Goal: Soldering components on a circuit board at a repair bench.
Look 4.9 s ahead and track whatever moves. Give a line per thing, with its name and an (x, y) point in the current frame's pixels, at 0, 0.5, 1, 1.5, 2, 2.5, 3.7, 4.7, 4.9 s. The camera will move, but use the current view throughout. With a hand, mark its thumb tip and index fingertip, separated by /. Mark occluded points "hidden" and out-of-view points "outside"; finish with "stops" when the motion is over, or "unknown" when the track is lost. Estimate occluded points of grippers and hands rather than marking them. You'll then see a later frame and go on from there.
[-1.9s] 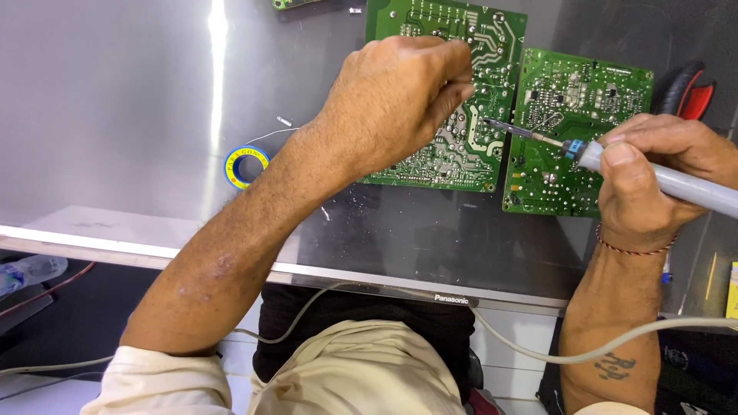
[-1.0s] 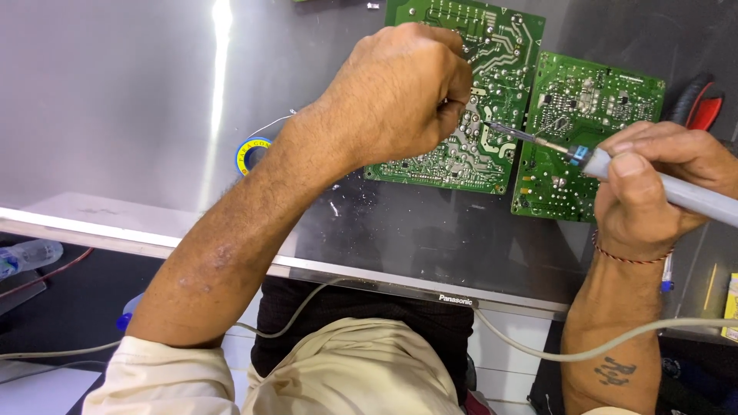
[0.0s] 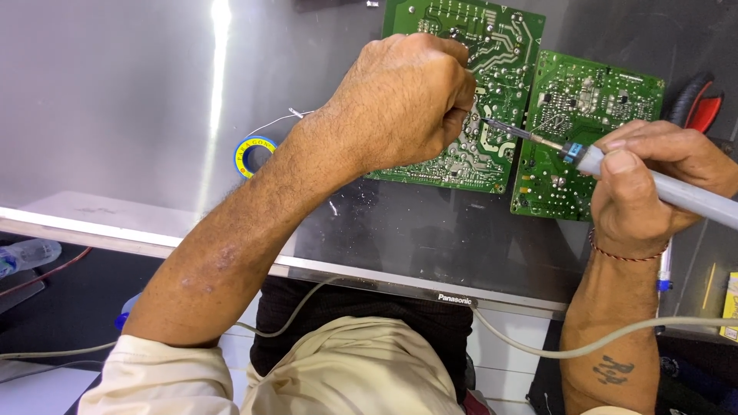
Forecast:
grey soldering iron with blue collar: (594, 160) (589, 162) (579, 164) stops
thin silver solder wire: (294, 114) (278, 113) (281, 114) (280, 115) (280, 115) (280, 117) (287, 114) stops
left hand: (439, 108)/(444, 123) (425, 101)/(431, 114) (421, 110)/(432, 126) (415, 113)/(432, 134) (418, 112)/(429, 135) (422, 112)/(426, 131) (432, 112)/(433, 125) stops
right hand: (613, 152)/(625, 152) (610, 153)/(622, 155) (594, 150)/(610, 152) (593, 151)/(611, 153) (596, 149)/(610, 150) (595, 151)/(609, 153) (588, 147)/(606, 150) stops

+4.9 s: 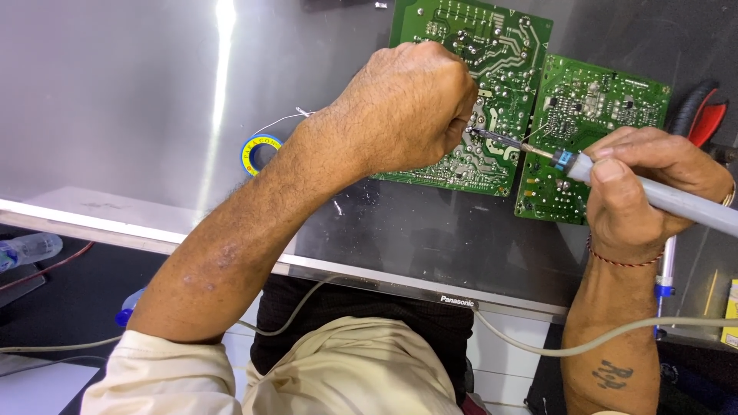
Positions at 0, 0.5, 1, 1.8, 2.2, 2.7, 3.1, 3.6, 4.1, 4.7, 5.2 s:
grey soldering iron with blue collar: (583, 168) (585, 169) (586, 169) (585, 169) (585, 169) (590, 174) (581, 171) (578, 169) (577, 177) (577, 178) (575, 183)
thin silver solder wire: (296, 114) (291, 114) (290, 113) (282, 118) (293, 122) (310, 126) (323, 134) stops
left hand: (441, 114)/(440, 130) (431, 103)/(436, 121) (432, 101)/(429, 118) (432, 106)/(426, 120) (448, 114)/(461, 95) (447, 143)/(436, 141) (453, 150)/(437, 154) (450, 142)/(433, 154) stops
right hand: (595, 153)/(611, 153) (601, 156)/(617, 156) (606, 159)/(618, 161) (601, 157)/(616, 159) (597, 154)/(619, 158) (598, 155)/(604, 160) (591, 151)/(599, 155) (590, 155)/(604, 160) (588, 166)/(606, 165) (590, 166)/(614, 170) (582, 173)/(624, 216)

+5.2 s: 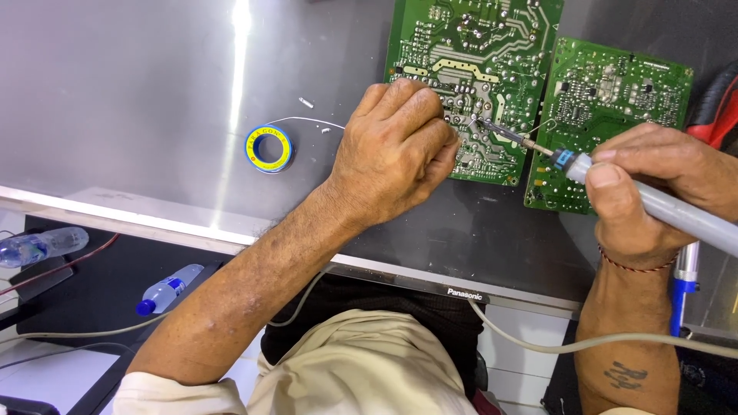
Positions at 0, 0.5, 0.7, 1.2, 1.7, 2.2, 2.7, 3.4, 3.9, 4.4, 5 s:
right hand: (592, 158)/(639, 203) (597, 151)/(637, 194) (599, 161)/(624, 187) (594, 159)/(633, 193) (591, 157)/(642, 200) (589, 160)/(627, 201) (603, 188)/(615, 195) (601, 157)/(626, 166) (601, 152)/(618, 166) (604, 153)/(624, 165) (602, 153)/(625, 167)

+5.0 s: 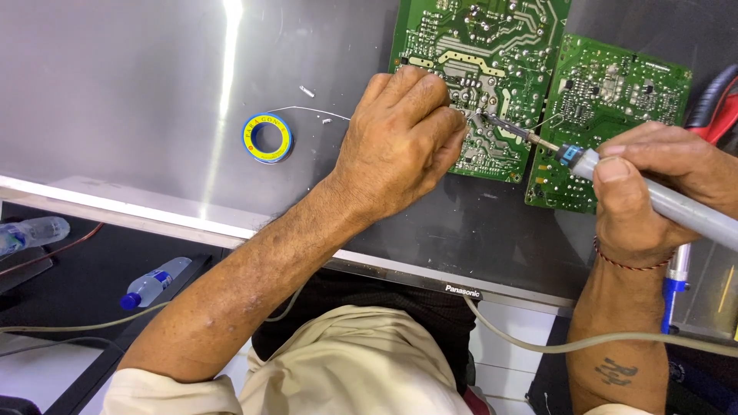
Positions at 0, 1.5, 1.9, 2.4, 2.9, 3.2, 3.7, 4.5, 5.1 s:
grey soldering iron with blue collar: (589, 165) (643, 79) (650, 75) (642, 71) (608, 85) stops
left hand: (457, 121)/(451, 125) (451, 122)/(437, 131) (454, 126)/(447, 134) (461, 125)/(458, 135) (458, 124)/(448, 134) (456, 125)/(449, 133) (458, 118)/(447, 126) (465, 117)/(453, 123) (466, 122)/(454, 122)
right hand: (607, 152)/(628, 167) (679, 37)/(678, 63) (679, 81)/(685, 55) (710, 50)/(678, 55) (665, 29)/(670, 50) (662, 22)/(669, 45) (660, 28)/(656, 50) (658, 34)/(654, 55) (662, 29)/(653, 52)

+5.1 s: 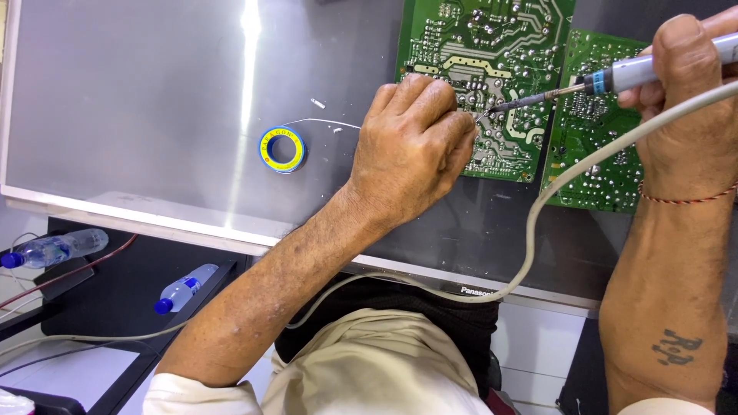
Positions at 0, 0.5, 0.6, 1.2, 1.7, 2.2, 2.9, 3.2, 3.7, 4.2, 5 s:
grey soldering iron with blue collar: (622, 75) (625, 76) (626, 76) (626, 77) (627, 78) (631, 78) (628, 80) (631, 79) (632, 77) (638, 76) (639, 76)
right hand: (675, 20)/(668, 43) (678, 19)/(665, 47) (679, 20)/(669, 43) (678, 25)/(669, 43) (676, 28)/(668, 41) (684, 26)/(671, 49) (686, 32)/(675, 43) (685, 29)/(665, 53) (691, 32)/(671, 51) (691, 34)/(662, 64) (689, 31)/(669, 69)

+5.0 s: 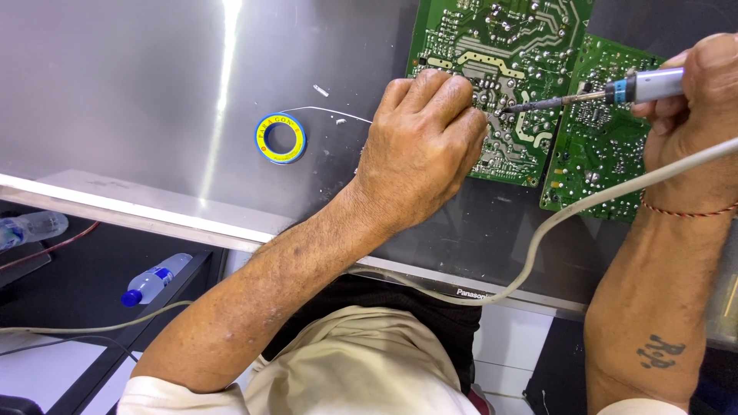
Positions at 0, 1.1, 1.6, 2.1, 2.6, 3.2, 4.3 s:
right hand: (698, 45)/(674, 82) (706, 38)/(675, 69) (708, 38)/(688, 63) (700, 51)/(683, 64) (698, 69)/(680, 78) (698, 68)/(679, 80) (698, 69)/(684, 83)

